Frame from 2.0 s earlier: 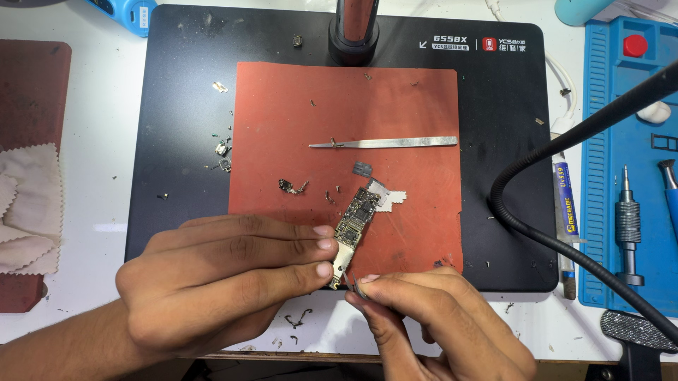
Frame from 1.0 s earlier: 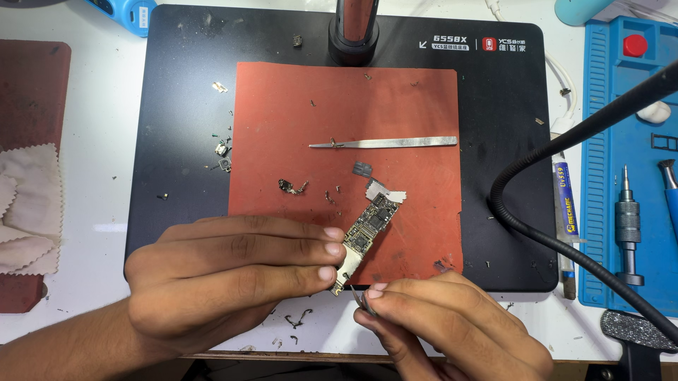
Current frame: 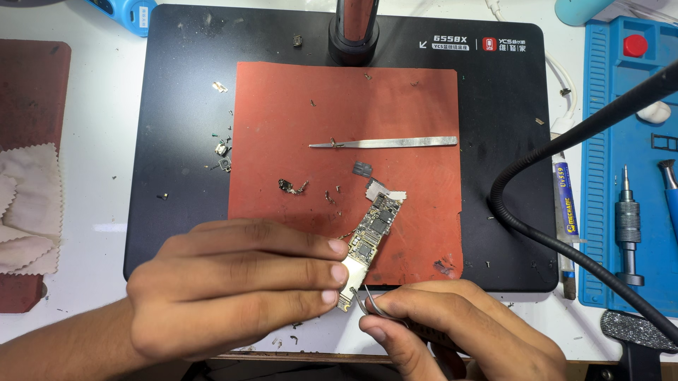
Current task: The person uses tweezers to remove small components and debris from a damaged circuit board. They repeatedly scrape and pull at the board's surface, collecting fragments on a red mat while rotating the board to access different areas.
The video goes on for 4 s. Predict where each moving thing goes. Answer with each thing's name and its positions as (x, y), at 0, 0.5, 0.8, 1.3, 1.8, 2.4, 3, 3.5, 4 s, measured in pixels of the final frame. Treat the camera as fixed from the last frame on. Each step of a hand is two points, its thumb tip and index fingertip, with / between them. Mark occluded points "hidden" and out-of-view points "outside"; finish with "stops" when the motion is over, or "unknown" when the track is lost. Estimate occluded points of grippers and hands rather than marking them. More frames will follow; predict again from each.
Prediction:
small circuit board: (368, 247) (347, 233) (343, 223) (343, 217) (343, 214) (350, 259) (313, 267) (311, 272) (320, 272)
small metal cutting nippers: (379, 312) (358, 311) (356, 294) (354, 289) (344, 288) (376, 309) (348, 301) (343, 304) (347, 292)
left hand: (322, 310)/(329, 286) (331, 305)/(324, 307) (317, 302)/(320, 281) (317, 297)/(317, 269) (317, 281)/(309, 254) (313, 269)/(309, 256) (306, 274)/(313, 251) (307, 278)/(311, 255) (305, 266)/(307, 259)
right hand: (375, 319)/(382, 299) (353, 320)/(374, 302) (353, 299)/(366, 291) (348, 284)/(365, 285) (335, 282)/(353, 285) (368, 326)/(390, 307) (348, 315)/(357, 292) (346, 320)/(354, 296) (346, 308)/(353, 277)

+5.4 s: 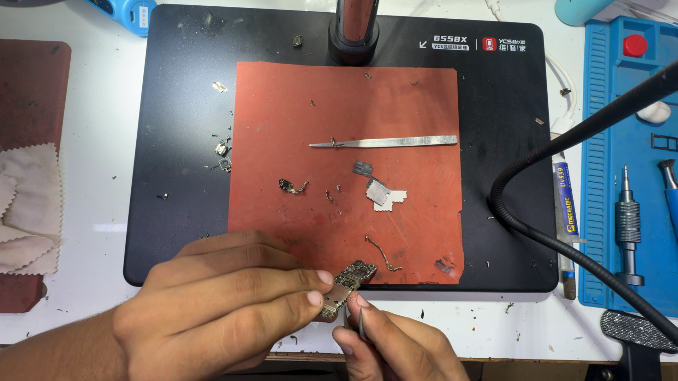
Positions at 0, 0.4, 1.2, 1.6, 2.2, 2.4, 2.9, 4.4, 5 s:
small metal cutting nippers: (355, 325) (370, 334) (372, 337) (371, 336) (372, 330) (367, 327) (372, 324) (377, 324) (378, 322)
left hand: (304, 325)/(313, 285) (324, 326)/(320, 300) (326, 335)/(307, 322) (329, 336)/(307, 323) (329, 330)/(311, 315) (327, 321)/(309, 305) (342, 324)/(313, 307) (329, 328)/(322, 297) (338, 321)/(324, 304)
right hand: (342, 333)/(359, 302) (366, 345)/(364, 312) (372, 357)/(365, 314) (372, 353)/(366, 313) (369, 342)/(369, 320) (364, 337)/(366, 317) (365, 330)/(373, 318) (374, 329)/(379, 314) (367, 322)/(376, 313)

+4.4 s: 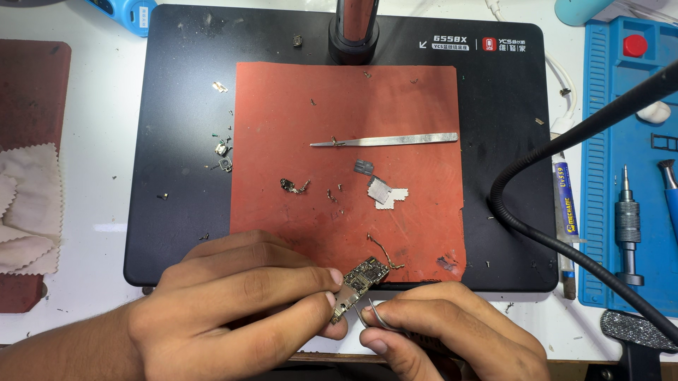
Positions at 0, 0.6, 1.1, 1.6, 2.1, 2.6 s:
small circuit board: (356, 287) (359, 282) (367, 296) (351, 321) (332, 355) (319, 296)
small metal cutting nippers: (378, 323) (379, 321) (386, 332) (371, 334) (371, 352) (347, 329)
left hand: (331, 327)/(324, 296) (340, 320)/(326, 303) (348, 348)/(320, 324) (337, 352)/(322, 316) (312, 379)/(313, 336) (312, 380)/(328, 293)
right hand: (375, 329)/(380, 314) (368, 321)/(377, 312) (374, 333)/(382, 324) (367, 346)/(377, 324) (362, 368)/(369, 344) (343, 344)/(355, 319)

